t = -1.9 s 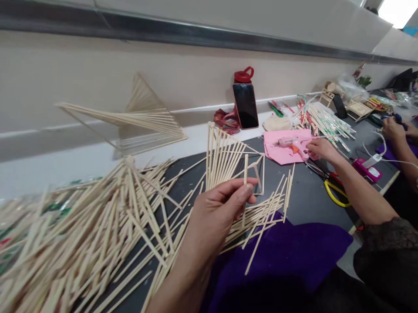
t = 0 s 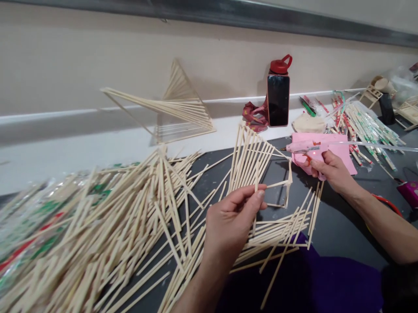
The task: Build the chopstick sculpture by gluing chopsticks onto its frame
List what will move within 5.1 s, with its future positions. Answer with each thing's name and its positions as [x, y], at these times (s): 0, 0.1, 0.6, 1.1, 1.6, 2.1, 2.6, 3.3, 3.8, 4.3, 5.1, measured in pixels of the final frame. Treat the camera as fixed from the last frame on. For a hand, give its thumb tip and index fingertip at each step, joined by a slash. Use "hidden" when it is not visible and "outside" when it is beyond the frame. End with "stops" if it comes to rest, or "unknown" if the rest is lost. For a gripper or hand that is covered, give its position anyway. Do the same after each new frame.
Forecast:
pink hot glue gun: [310, 150] [307, 150] [303, 149] [309, 147] [314, 145] [346, 148] [384, 156] [390, 146] [390, 164] [382, 173] hidden
single wooden chopstick: [255, 198] [255, 198] [256, 196] [257, 196] [258, 195] [266, 193] [288, 209] [293, 217] [304, 234] [302, 241] [282, 215]
left hand: [178, 193]/[181, 189] [178, 193]/[180, 188] [179, 194]/[182, 188] [179, 194]/[181, 189] [179, 194]/[182, 188] [177, 192]/[186, 191] [189, 198]/[201, 203] [190, 201]/[202, 206] [195, 202]/[203, 202] [202, 205]/[204, 200] [188, 185]/[189, 187]

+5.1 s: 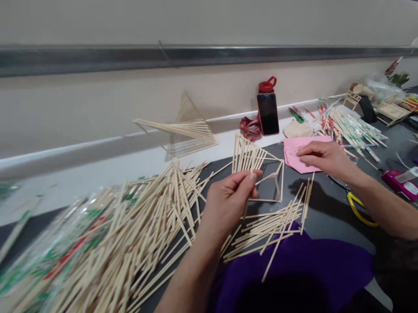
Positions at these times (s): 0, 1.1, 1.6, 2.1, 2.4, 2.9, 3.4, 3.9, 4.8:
single wooden chopstick: [248, 193] [248, 168] [245, 167] stops
left hand: [175, 177]/[179, 181] [164, 181]/[164, 187] [164, 182]/[165, 185] [165, 180]/[167, 180] [167, 178]/[169, 179] [167, 177]/[170, 180] [168, 177]/[170, 179] stops
right hand: [217, 161]/[213, 162] [179, 149]/[180, 155] [191, 151]/[186, 154] [188, 154]/[182, 158] [189, 156]/[182, 160] [189, 157]/[183, 161] [189, 157]/[182, 162] [190, 157]/[182, 161] [185, 155]/[180, 160]

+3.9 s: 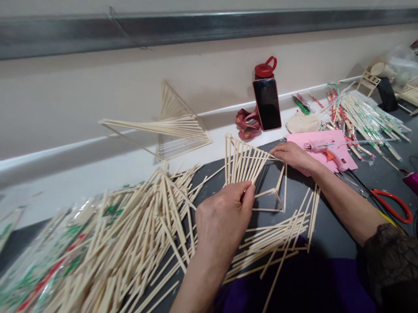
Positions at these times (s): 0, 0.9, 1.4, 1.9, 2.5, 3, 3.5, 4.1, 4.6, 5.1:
left hand: [166, 188]/[168, 187] [166, 190]/[168, 188] [165, 189]/[168, 189] [166, 190]/[169, 190] [168, 190]/[171, 187] [169, 192]/[174, 189] [170, 192]/[175, 191] [168, 192]/[175, 194] [161, 198]/[175, 193] [172, 201]/[174, 194]

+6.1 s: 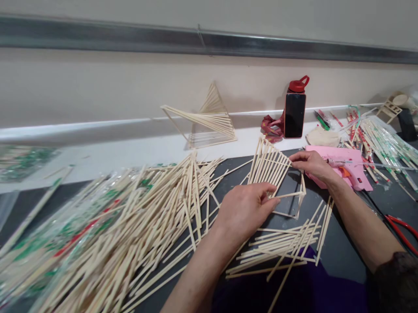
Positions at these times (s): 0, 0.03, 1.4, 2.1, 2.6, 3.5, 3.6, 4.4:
single wooden chopstick: [281, 178] [282, 178] [304, 198] [305, 199] [306, 196] hidden hidden [300, 172]
chopstick sculpture with partly filled frame: [274, 173] [274, 173] [297, 196] [297, 197] [298, 196] [310, 212] [304, 211] [268, 198]
left hand: [192, 200]/[192, 196] [192, 200]/[192, 196] [198, 202]/[194, 204] [201, 201]/[197, 200] [198, 192]/[196, 198] [201, 180]/[199, 182] [201, 173]/[194, 170] [187, 158]/[184, 149]
right hand: [207, 168]/[203, 165] [207, 169]/[203, 165] [223, 199]/[215, 200] [225, 200]/[219, 202] [239, 206]/[234, 197] [208, 171]/[204, 174] [212, 166]/[209, 171] [226, 159]/[218, 159]

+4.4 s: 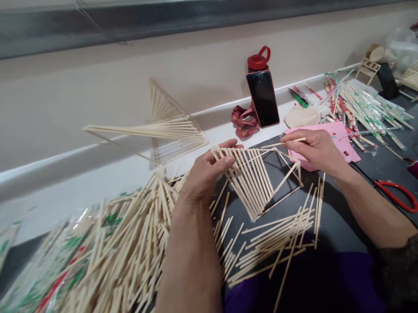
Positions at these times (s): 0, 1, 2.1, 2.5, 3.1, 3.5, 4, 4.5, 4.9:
single wooden chopstick: [283, 143] [277, 154] [277, 156] [279, 155] [287, 154] [289, 155] [288, 156] hidden hidden
chopstick sculpture with partly filled frame: [255, 178] [253, 183] [253, 185] [255, 184] [267, 182] [269, 184] [267, 184] [266, 181] [263, 178]
left hand: [155, 158]/[156, 146] [156, 152]/[162, 146] [157, 152]/[161, 146] [154, 138]/[152, 128] [185, 148]/[190, 136] [190, 149]/[188, 148] [187, 153]/[186, 154] [183, 161]/[185, 162] [181, 162]/[182, 165]
right hand: [203, 147]/[195, 148] [198, 151]/[188, 154] [197, 153]/[187, 156] [197, 152]/[187, 154] [197, 152]/[188, 153] [200, 154]/[197, 150] [202, 152]/[194, 154] [200, 151]/[195, 156] [199, 153]/[195, 158]

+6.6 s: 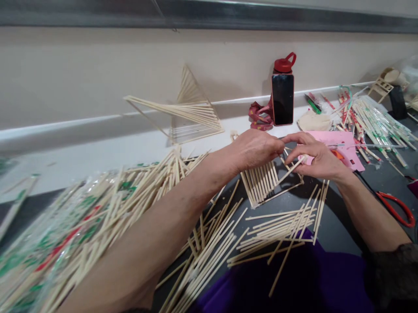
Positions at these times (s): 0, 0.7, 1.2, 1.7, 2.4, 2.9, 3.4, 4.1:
right hand: [209, 169]/[204, 169] [205, 169]/[203, 167] [205, 169]/[203, 167] [210, 175]/[200, 154] [197, 186]/[201, 179] [198, 180]/[196, 179] [197, 178]/[195, 179] [194, 178]/[197, 171]

